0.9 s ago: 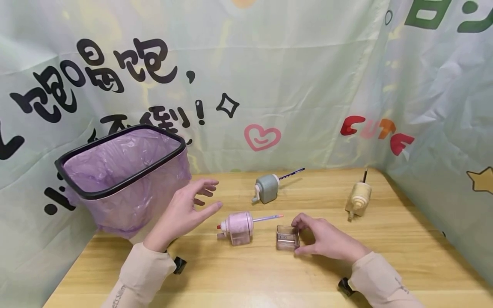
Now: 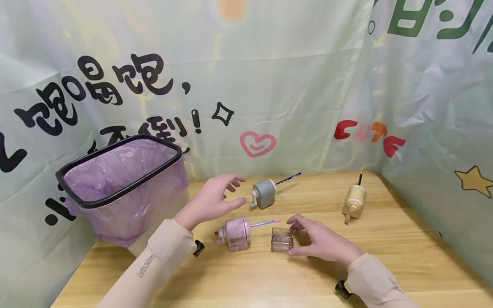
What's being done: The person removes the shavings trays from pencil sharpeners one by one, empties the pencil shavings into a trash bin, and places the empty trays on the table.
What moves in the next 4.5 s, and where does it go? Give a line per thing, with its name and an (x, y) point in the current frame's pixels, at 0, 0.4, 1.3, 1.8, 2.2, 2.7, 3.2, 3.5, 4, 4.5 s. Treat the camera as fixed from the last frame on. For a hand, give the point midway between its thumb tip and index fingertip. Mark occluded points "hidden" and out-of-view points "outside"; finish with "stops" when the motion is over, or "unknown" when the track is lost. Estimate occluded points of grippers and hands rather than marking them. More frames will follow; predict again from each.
left hand: (250, 191) (259, 182) (269, 181) (271, 184) (273, 186) (274, 191) (274, 192) (272, 194) (272, 194) (269, 191)
right hand: (292, 238) (298, 226) (302, 225) stops

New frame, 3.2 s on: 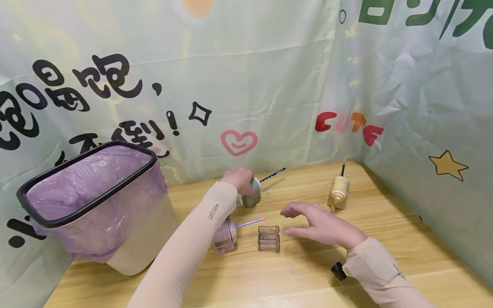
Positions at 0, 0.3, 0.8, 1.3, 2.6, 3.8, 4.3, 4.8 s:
gray-green pencil sharpener with blue pencil: (250, 192) (250, 193) (250, 193) (246, 189) (232, 180) (217, 196) (219, 210) (224, 226)
left hand: (258, 190) (256, 192) (256, 192) (253, 189) (237, 177) (223, 192) (225, 208) (231, 225)
right hand: (287, 224) (287, 224) (287, 223) (287, 224) (284, 225) (275, 233) (266, 234) (259, 236)

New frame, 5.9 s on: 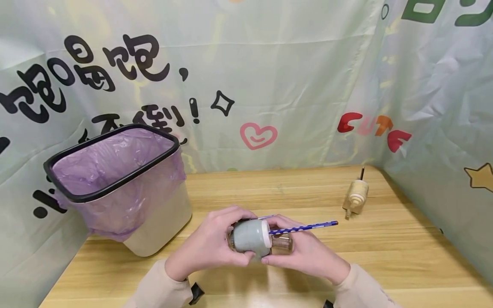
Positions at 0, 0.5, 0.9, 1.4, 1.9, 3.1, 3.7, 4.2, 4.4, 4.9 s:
gray-green pencil sharpener with blue pencil: (251, 238) (254, 229) (254, 228) (252, 227) (251, 227) (243, 221) (236, 213) (229, 201) (225, 197) (222, 195)
left hand: (260, 241) (261, 229) (259, 230) (258, 228) (256, 228) (249, 221) (241, 213) (233, 202) (230, 198) (226, 196)
right hand: (263, 244) (267, 235) (267, 235) (267, 234) (267, 234) (275, 229) (277, 223) stops

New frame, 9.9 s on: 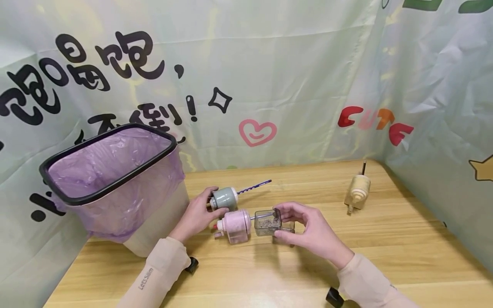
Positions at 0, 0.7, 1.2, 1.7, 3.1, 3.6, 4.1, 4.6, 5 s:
clear gray shavings tray: (267, 222) (269, 220) (267, 214) (272, 194) (255, 153) (235, 147) (214, 137) (190, 133) (176, 130)
left hand: (226, 199) (216, 189) (202, 190) (161, 185) (70, 176) (74, 183) stops
right hand: (278, 223) (279, 221) (278, 214) (283, 194) (268, 154) (249, 145) (227, 134) (202, 130) (187, 127)

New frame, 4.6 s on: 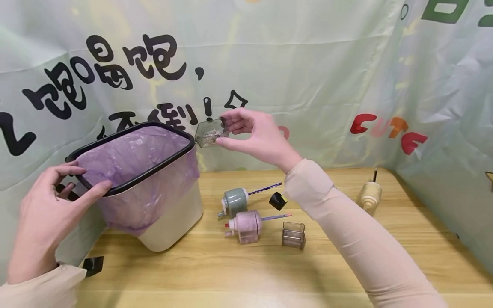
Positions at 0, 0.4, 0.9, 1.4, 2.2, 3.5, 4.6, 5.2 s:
clear gray shavings tray: (211, 133) (198, 129) (182, 131) (169, 136) (164, 136) (161, 141) hidden hidden
right hand: (222, 130) (208, 126) (191, 128) (175, 132) (167, 135) (160, 133) (147, 130) (143, 136)

